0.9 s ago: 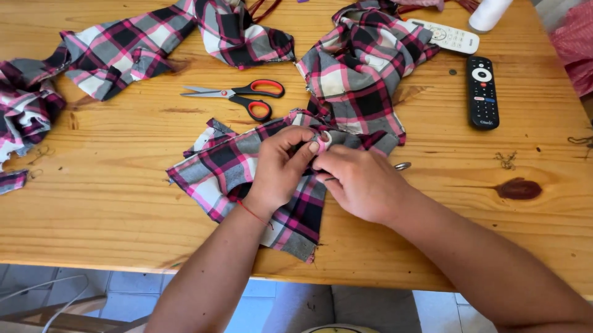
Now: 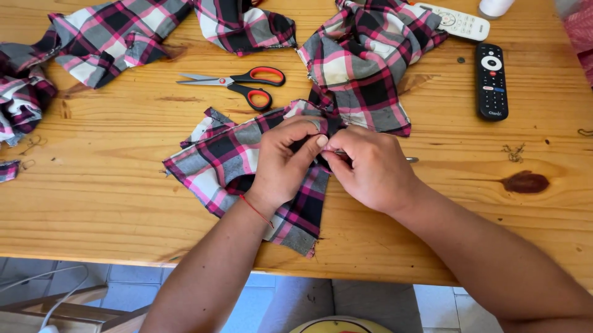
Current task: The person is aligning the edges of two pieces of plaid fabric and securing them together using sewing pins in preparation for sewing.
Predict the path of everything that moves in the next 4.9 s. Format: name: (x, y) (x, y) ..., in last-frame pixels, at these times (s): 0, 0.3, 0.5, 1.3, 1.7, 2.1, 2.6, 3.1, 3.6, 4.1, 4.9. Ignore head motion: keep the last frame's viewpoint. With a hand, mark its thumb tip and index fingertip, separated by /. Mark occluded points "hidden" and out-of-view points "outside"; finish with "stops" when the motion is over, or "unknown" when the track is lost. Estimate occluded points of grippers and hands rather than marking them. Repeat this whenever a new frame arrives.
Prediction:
small silver metal thread snips: (409, 159) (350, 123) (346, 133) hidden hidden (431, 146) (429, 150) (427, 144) (428, 146) (428, 149) (429, 152)
left hand: (327, 135)/(325, 139) (327, 139)/(321, 139) (328, 139)/(320, 137) (325, 137)/(328, 140) (330, 137)/(329, 105) (325, 144)/(335, 133) (326, 149)/(319, 138) (326, 143)/(320, 140) (338, 145)/(336, 141) (322, 135)/(323, 130) (325, 138)/(326, 135)
right hand: (329, 152)/(331, 148) (348, 127)/(347, 118) (339, 131)/(332, 124) (339, 137)/(339, 137) (353, 130)/(345, 141) (345, 132)/(344, 131) (344, 140)/(344, 145) (348, 131)/(342, 139) (346, 133)/(345, 138) (341, 133)/(329, 133) (341, 134)/(331, 137)

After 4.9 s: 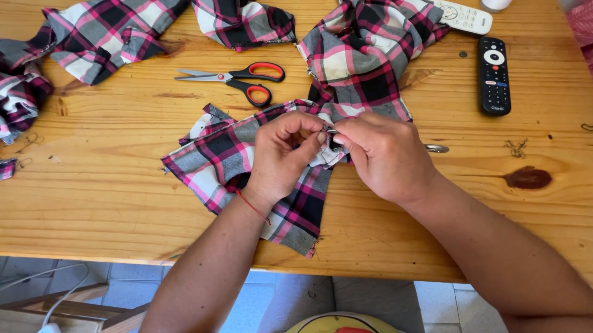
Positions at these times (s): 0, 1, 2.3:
small silver metal thread snips: (432, 148) (421, 152) (431, 132)
right hand: (342, 131)/(332, 133) (340, 134)/(333, 134) (350, 127)/(346, 126)

